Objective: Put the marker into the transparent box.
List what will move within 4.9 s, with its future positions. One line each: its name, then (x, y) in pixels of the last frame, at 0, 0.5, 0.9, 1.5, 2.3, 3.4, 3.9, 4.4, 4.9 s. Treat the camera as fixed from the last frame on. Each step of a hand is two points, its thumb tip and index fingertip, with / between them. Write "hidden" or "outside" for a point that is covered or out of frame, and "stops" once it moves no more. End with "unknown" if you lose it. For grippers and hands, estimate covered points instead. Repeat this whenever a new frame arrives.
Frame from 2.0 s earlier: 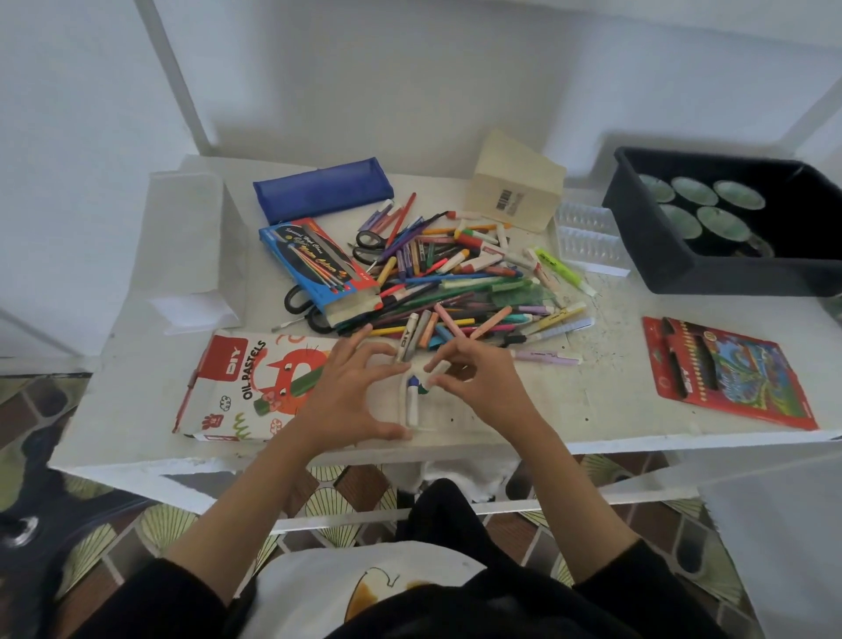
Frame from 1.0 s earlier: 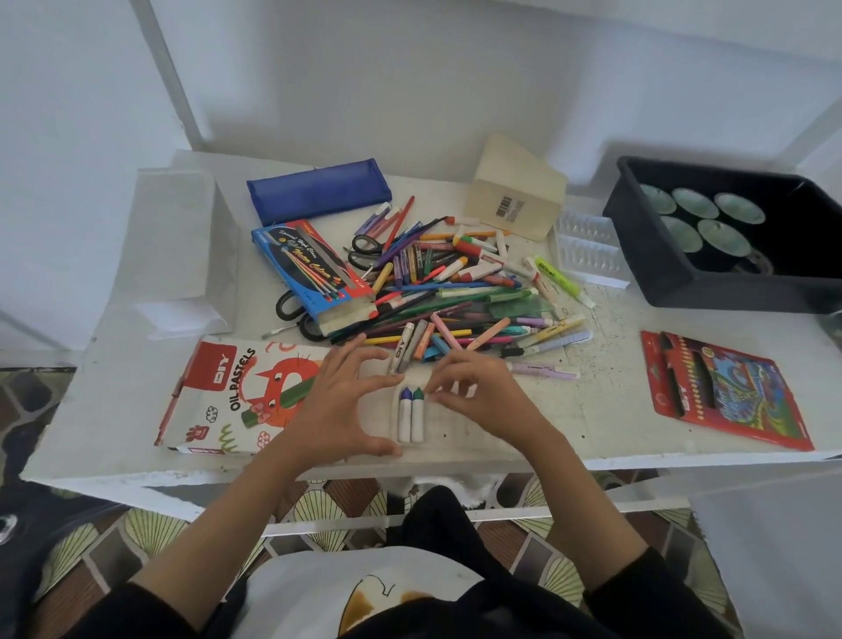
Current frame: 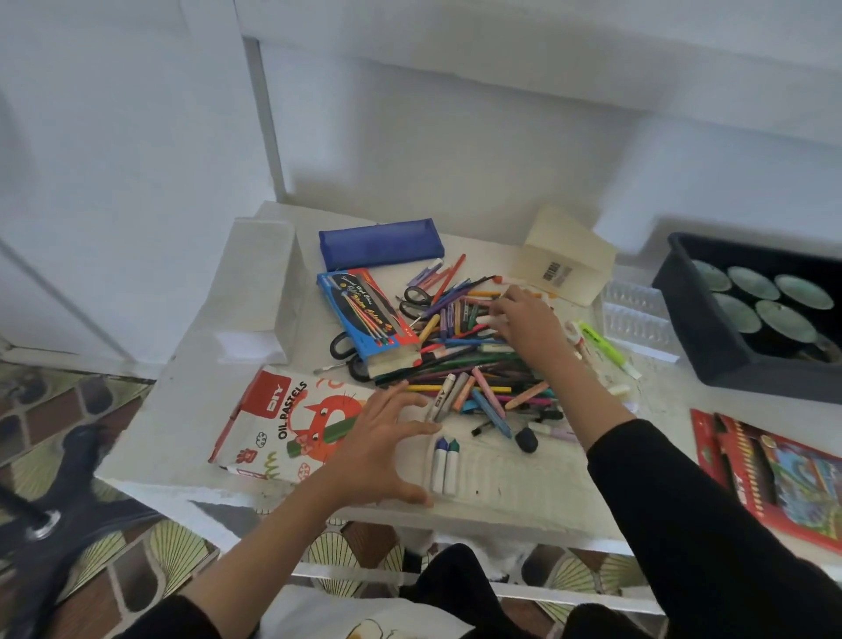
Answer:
orange oil pastel: (488, 320) (516, 417) (475, 455) (464, 465) stops
red oil pastel: (524, 333) (524, 333) (524, 333) (524, 333) (522, 330) (528, 421) (484, 462) (475, 464) (476, 470)
right hand: (495, 319)/(495, 311) (515, 415)/(526, 400) (480, 459)/(481, 455) (462, 482)/(460, 476) (537, 336)/(528, 320) (539, 425)/(537, 416) (476, 475)/(475, 462) (473, 488)/(469, 484) (478, 440)/(477, 439)

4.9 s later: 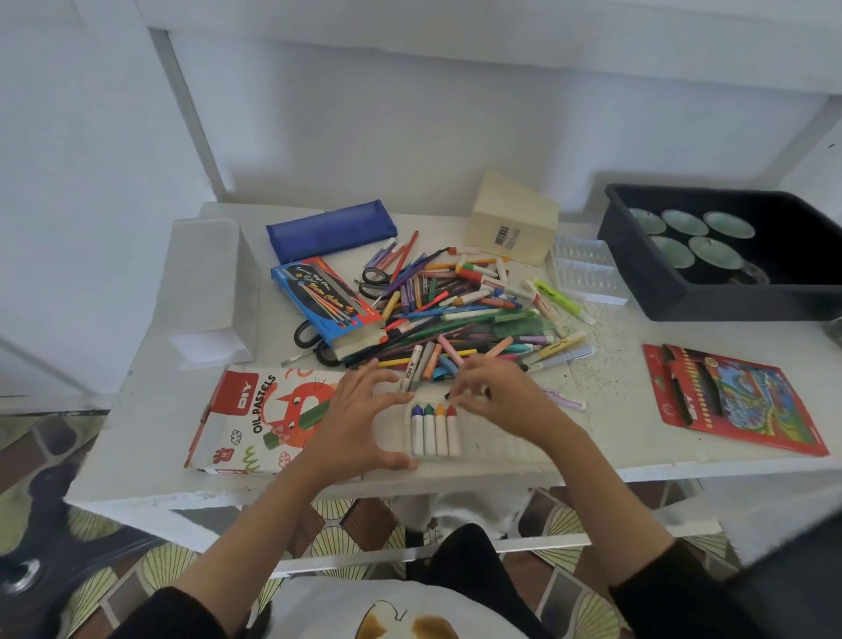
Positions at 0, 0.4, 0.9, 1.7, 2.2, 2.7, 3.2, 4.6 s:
peach oil pastel: (471, 298) (471, 298) (469, 297) (489, 377) (470, 423) (463, 427) stops
right hand: (450, 401)/(449, 401) (483, 294)/(473, 292) (474, 293)/(466, 289) (476, 377)/(489, 372) (473, 441)/(471, 421) (466, 446)/(460, 432) (510, 315)/(505, 310) (521, 337)/(524, 333)

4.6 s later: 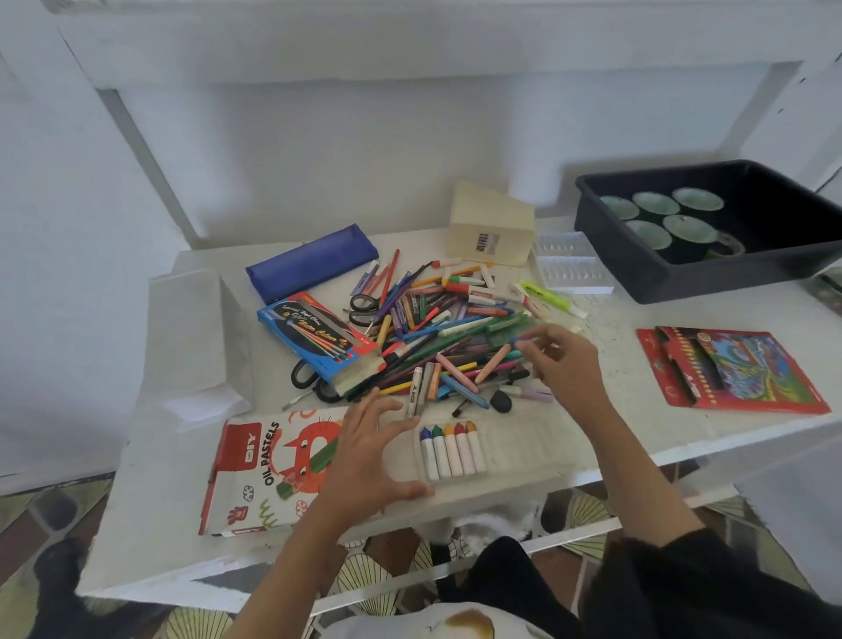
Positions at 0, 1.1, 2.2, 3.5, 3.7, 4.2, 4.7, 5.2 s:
blue oil pastel: (526, 343) (490, 439) stops
black oil pastel: hidden hidden hidden hidden (486, 302) (524, 405) (503, 436) (495, 438)
right hand: (518, 344)/(521, 340) (494, 462)/(499, 445) (499, 328)/(497, 328) (464, 298)/(463, 289) (481, 311)/(485, 307) (511, 414)/(517, 402) (507, 460)/(502, 444) (501, 463)/(495, 454)

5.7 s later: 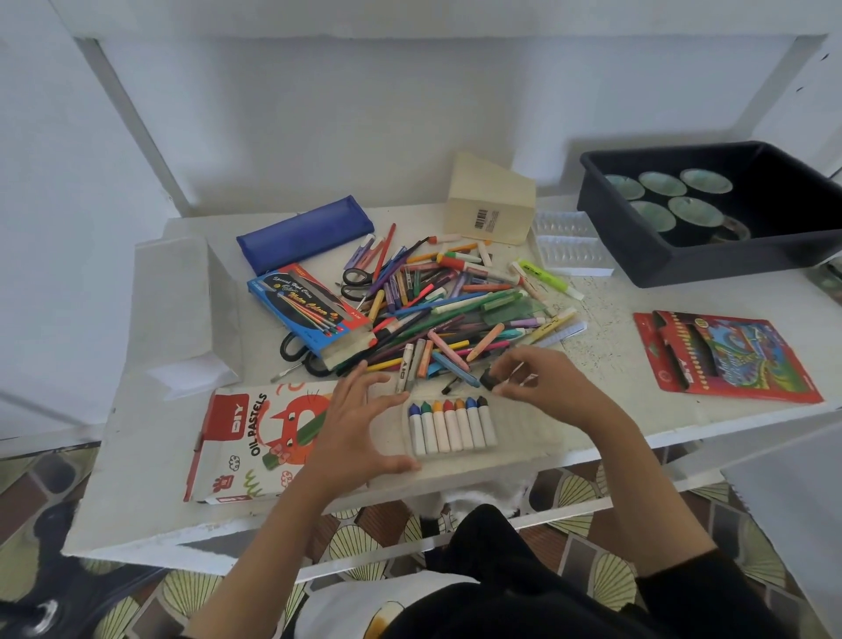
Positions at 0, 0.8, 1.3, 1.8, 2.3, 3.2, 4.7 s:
white oil pastel: (484, 253) (484, 253) (498, 259) (528, 321) (524, 410) (503, 419) (503, 419)
right hand: (492, 388)/(491, 378) (496, 254)/(494, 252) (495, 250)/(501, 239) (542, 328)/(542, 319) (519, 420)/(522, 411) (503, 405)/(504, 403) (481, 254)/(480, 247)

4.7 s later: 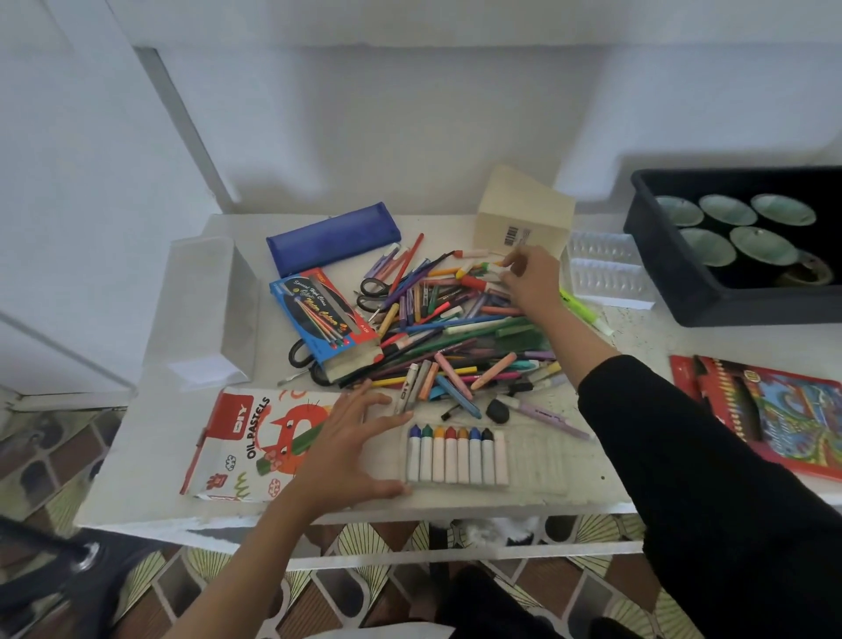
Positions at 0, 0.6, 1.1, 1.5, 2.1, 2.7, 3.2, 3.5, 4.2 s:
light green oil pastel: (495, 269) (533, 427) (516, 449) stops
yellow oil pastel: hidden hidden hidden hidden hidden (465, 271) (498, 274) (531, 379) (530, 450)
right hand: (505, 274)/(505, 266) (535, 410)/(539, 403) (513, 480)/(512, 460) (514, 470)/(514, 450) (513, 296)/(508, 295) (471, 272)/(465, 271) (496, 274)/(497, 273) (524, 388)/(533, 374) (534, 479)/(526, 463)

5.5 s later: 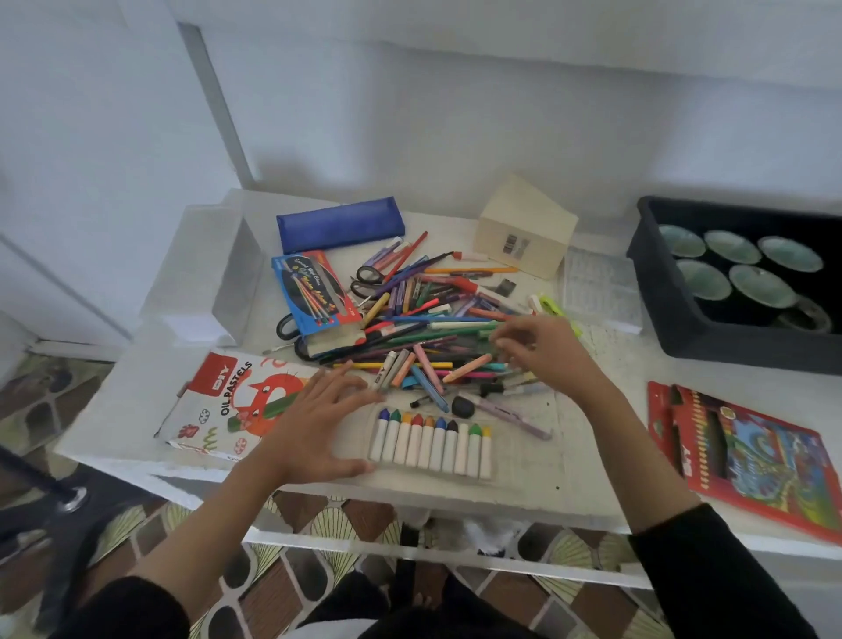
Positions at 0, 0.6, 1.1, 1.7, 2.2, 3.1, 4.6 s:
brown oil pastel: hidden hidden (489, 275) (517, 405) (502, 447) (498, 453) (497, 454)
right hand: (502, 343)/(491, 339) (490, 278)/(480, 279) (499, 274)/(494, 270) (527, 398)/(531, 393) (500, 477)/(515, 466) (500, 445)/(502, 446) (487, 243)/(484, 244)

